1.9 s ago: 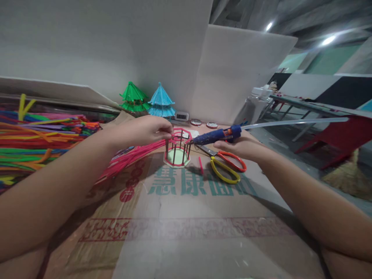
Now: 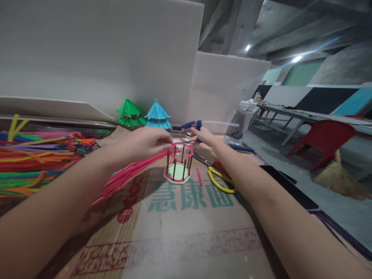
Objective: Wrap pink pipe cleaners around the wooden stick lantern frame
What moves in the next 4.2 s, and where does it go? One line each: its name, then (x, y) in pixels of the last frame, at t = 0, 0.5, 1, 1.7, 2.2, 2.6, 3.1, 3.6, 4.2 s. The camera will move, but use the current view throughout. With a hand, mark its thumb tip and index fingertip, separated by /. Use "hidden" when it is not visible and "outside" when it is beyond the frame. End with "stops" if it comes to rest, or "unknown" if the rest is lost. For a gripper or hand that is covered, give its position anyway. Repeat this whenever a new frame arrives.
blue hot glue gun: (194, 126) (196, 130) (192, 130) (194, 131) (198, 129) (197, 132) (194, 138) stops
left hand: (172, 145)/(170, 147) (172, 146)/(170, 147) (172, 146)/(172, 149) (172, 146)/(171, 148) (173, 144)/(170, 145) (174, 146)/(172, 147) (182, 146)/(178, 149) (189, 151)/(178, 155) (174, 152)/(175, 148)

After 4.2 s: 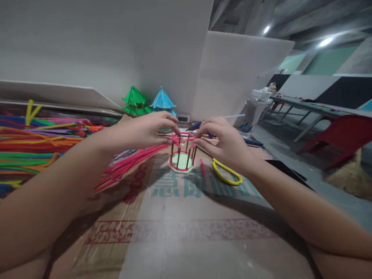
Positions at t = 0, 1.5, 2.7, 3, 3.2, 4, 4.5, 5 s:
left hand: (178, 140)/(179, 137) (182, 150)/(185, 149) (187, 137)/(180, 138) (196, 144)/(191, 143) (195, 147)/(191, 146) (189, 148)/(186, 149) stops
right hand: (194, 140)/(196, 142) (190, 147)/(194, 151) (200, 163)/(202, 163) (196, 162)/(193, 163) (193, 162)/(193, 170) (191, 164)/(192, 172) stops

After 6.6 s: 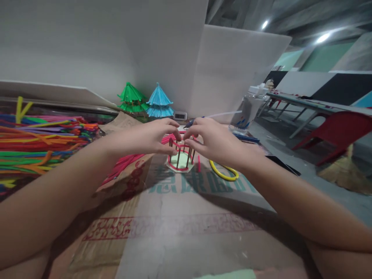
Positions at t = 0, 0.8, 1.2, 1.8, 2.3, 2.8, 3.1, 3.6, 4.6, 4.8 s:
stick lantern frame with pink rims: (181, 153) (180, 154) (180, 154) (181, 153) (182, 152) (182, 152) (182, 152) (184, 154) (192, 156) (191, 158)
left hand: (181, 152)/(183, 142) (182, 152)/(183, 148) (185, 143)/(181, 147) (185, 145)/(181, 146) (184, 127)/(181, 132) (179, 96)/(169, 123) (169, 144)/(171, 113) (178, 164)/(179, 154) (178, 161)/(186, 146) (178, 161)/(186, 147)
right hand: (186, 140)/(184, 143) (185, 144)/(184, 149) (186, 144)/(182, 149) (190, 130)/(191, 137) (209, 103)/(212, 112) (212, 98)/(212, 117) (210, 110)/(216, 119) (214, 134)/(212, 145) (212, 152)/(206, 150) (210, 152)/(204, 151)

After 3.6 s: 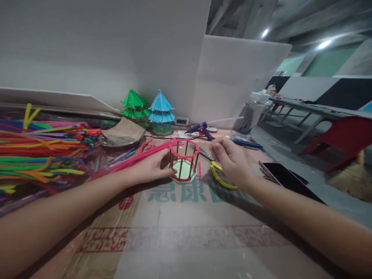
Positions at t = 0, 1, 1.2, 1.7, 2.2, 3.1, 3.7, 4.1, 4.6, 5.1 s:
stick lantern frame with pink rims: (184, 161) (192, 164) (191, 165) (188, 156) (185, 155) stops
left hand: (178, 170)/(179, 160) (178, 168)/(187, 152) (179, 168)/(186, 153) (178, 168)/(177, 160) (179, 166)/(175, 160) (176, 165)/(174, 163) (176, 165)/(175, 163) (176, 165)/(174, 163) (177, 165)/(176, 161) (173, 156)/(173, 152)
right hand: (215, 141)/(213, 152) (214, 159)/(207, 157) (212, 159)/(206, 157) (214, 156)/(212, 157) (194, 176)/(201, 183) (188, 167)/(181, 153) (190, 163)/(185, 153) (190, 163)/(184, 152) (195, 157)/(192, 145) (204, 149)/(200, 148)

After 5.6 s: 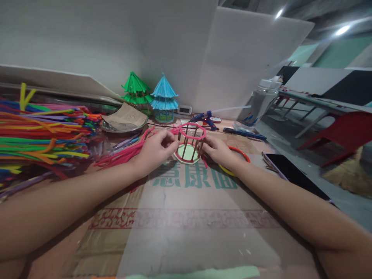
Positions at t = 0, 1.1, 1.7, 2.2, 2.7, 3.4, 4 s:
left hand: (178, 143)/(176, 143) (163, 110)/(163, 125) unknown
right hand: (199, 144)/(195, 145) (201, 143)/(198, 147) (205, 143)/(201, 143) (207, 141)/(203, 142) (215, 129)/(214, 128) (210, 126)/(211, 124) (212, 124)/(213, 124)

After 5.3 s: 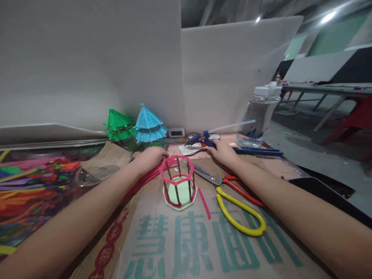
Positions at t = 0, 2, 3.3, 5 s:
blue hot glue gun: (201, 139) (201, 139) (208, 127) (209, 127)
left hand: (165, 158)/(168, 162) (173, 156)/(177, 157) (182, 154)/(186, 152) unknown
right hand: (208, 147)/(208, 142) (207, 148)/(209, 144) (208, 140)/(210, 139) (210, 139)/(211, 138)

